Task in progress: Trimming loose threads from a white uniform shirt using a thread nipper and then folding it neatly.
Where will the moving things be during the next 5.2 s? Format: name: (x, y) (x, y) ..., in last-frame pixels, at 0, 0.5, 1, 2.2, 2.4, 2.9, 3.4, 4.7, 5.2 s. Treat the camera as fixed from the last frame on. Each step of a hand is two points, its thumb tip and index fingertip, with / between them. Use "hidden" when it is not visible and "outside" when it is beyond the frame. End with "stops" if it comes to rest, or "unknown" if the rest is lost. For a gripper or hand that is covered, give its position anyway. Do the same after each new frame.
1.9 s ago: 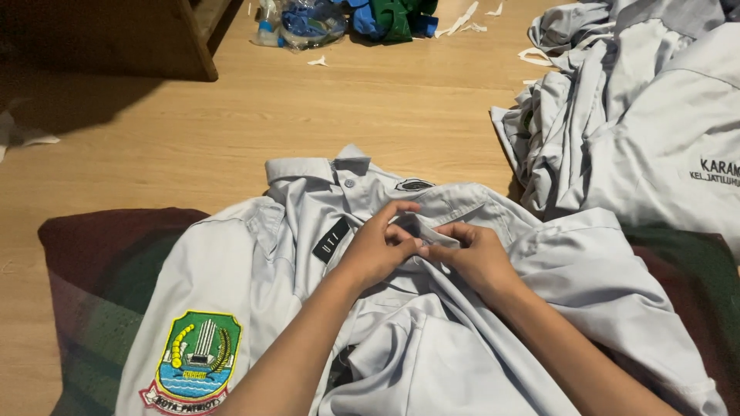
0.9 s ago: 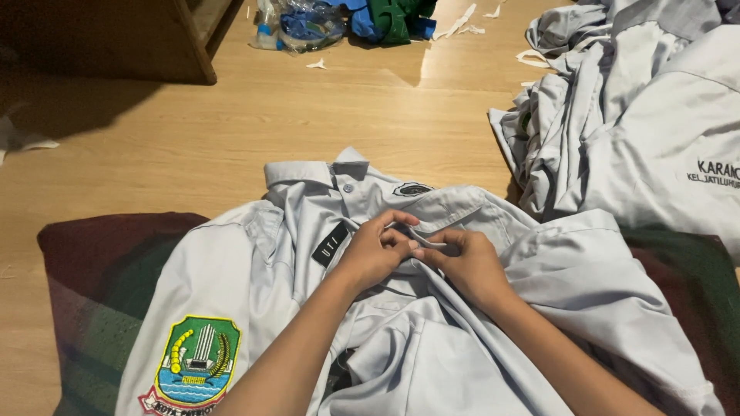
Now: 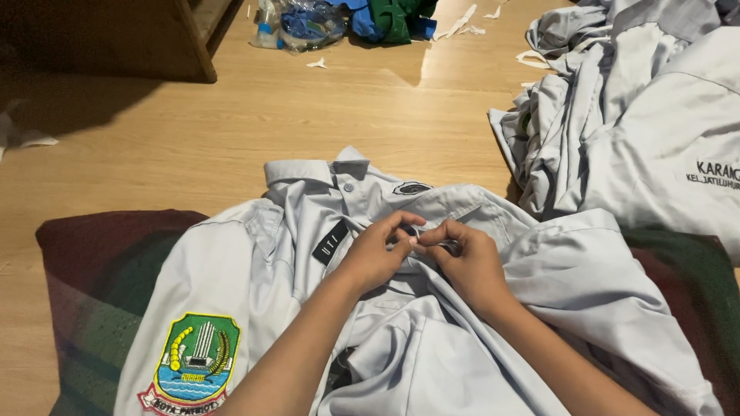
left hand: (411, 244)/(423, 225) (411, 247)/(418, 222) (411, 245)/(415, 211) (417, 261)/(418, 221) (417, 264)/(422, 226) (417, 259)/(422, 238) (416, 261)/(417, 252) (436, 249)/(426, 244) (417, 252)/(413, 250)
right hand: (419, 252)/(419, 241) (425, 252)/(423, 243) (414, 256)/(419, 230) (423, 251)/(425, 250) (425, 255)/(423, 254) (427, 249)/(422, 249) (428, 246)/(426, 246) (433, 240)/(431, 243) (420, 257)/(415, 250)

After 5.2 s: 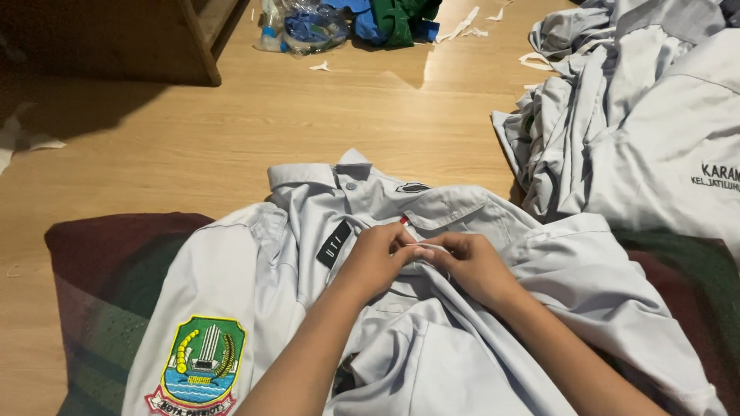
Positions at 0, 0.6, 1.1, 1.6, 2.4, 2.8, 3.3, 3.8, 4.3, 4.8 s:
right hand: (423, 259)/(418, 252) (428, 271)/(421, 264) (434, 265)/(425, 261) (438, 261)/(432, 260) (436, 256)/(429, 249) (436, 255)/(435, 251) (428, 258)/(424, 251) (437, 259)/(428, 259) (425, 256)/(423, 250) (429, 261)/(425, 255)

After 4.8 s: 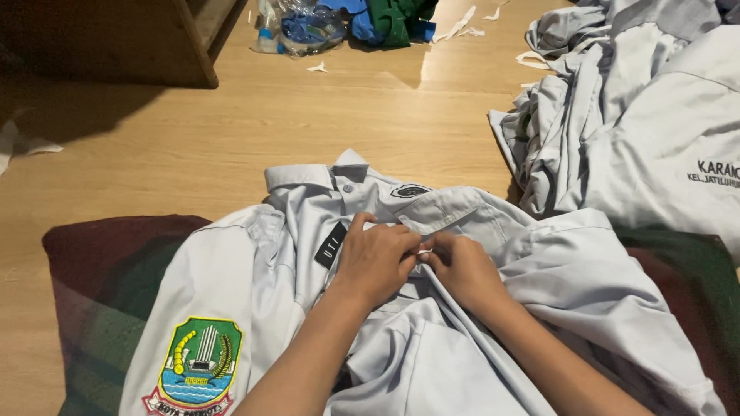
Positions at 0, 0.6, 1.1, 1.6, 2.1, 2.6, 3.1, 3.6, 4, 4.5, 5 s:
left hand: (411, 254)/(412, 257) (410, 259)/(405, 258) (400, 237)/(401, 234) (347, 192)/(353, 191) (411, 295)/(409, 226) (399, 294)/(420, 251) (372, 304)/(397, 270) (400, 241)/(400, 235) (428, 268)/(431, 245) (446, 252)/(433, 244) (440, 247)/(431, 256)
right hand: (427, 260)/(424, 253) (425, 263)/(421, 256) (421, 261)/(419, 248) (420, 232)/(417, 209) (443, 294)/(450, 292) (503, 226)/(503, 226) (475, 266)/(483, 240) (446, 241)/(462, 253) (447, 269)/(447, 252) (447, 247)/(450, 219) (448, 247)/(443, 237)

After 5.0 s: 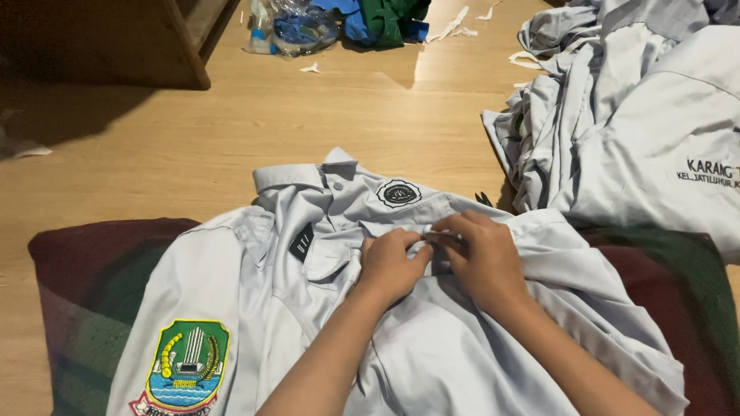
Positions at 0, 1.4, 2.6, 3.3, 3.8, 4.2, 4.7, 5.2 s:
right hand: (440, 245)/(434, 235) (445, 245)/(440, 239) (444, 253)/(433, 246) (448, 250)/(437, 254) (453, 258)/(436, 244) (448, 258)/(432, 246) (450, 261)/(437, 259) (454, 262)/(441, 262)

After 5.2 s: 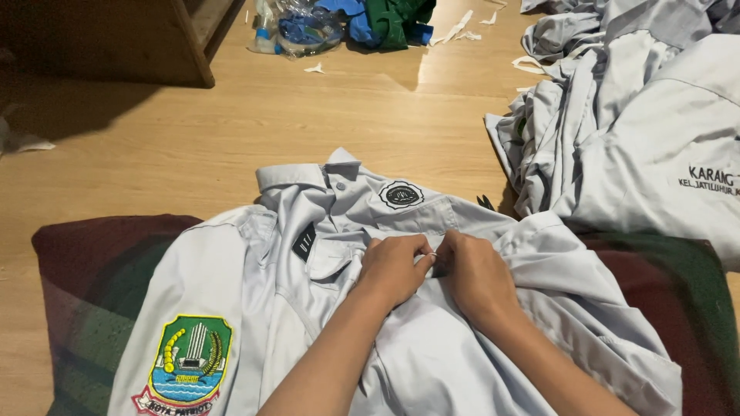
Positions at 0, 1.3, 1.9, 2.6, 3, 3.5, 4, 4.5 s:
left hand: (428, 259)/(425, 262) (424, 262)/(425, 256) (421, 260)/(423, 267) (434, 262)/(429, 264) (442, 259)/(440, 258) (427, 270)/(429, 262) outside (328, 75)/(309, 57)
right hand: (455, 265)/(442, 265) (448, 267)/(439, 259) (444, 260)/(435, 258) (438, 255)/(442, 266) (439, 253)/(444, 255) (430, 249)/(436, 266) (441, 257)/(440, 267) (437, 256)/(435, 266)

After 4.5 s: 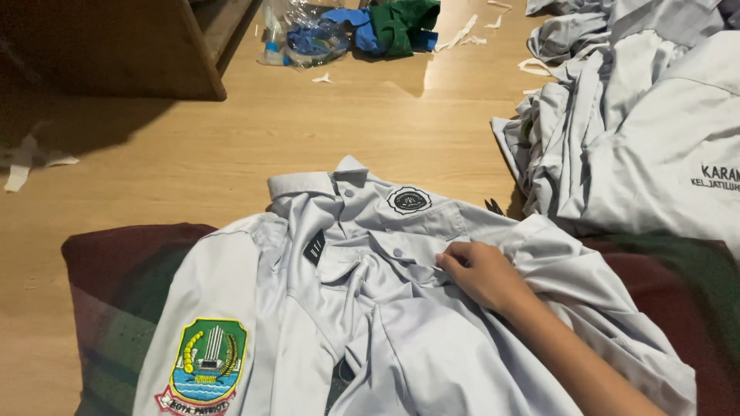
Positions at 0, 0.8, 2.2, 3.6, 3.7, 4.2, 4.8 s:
left hand: (332, 83)/(314, 67) (369, 40)/(335, 19) (401, 231)/(405, 227) (464, 267)/(460, 261) (442, 259)/(438, 254) (449, 275)/(445, 267) (441, 279)/(443, 284)
right hand: (444, 260)/(443, 270) (446, 265)/(455, 267) (485, 255)/(489, 249) (510, 267)/(505, 253) (499, 251)/(496, 251) (467, 254)/(458, 250) (461, 276)/(452, 267)

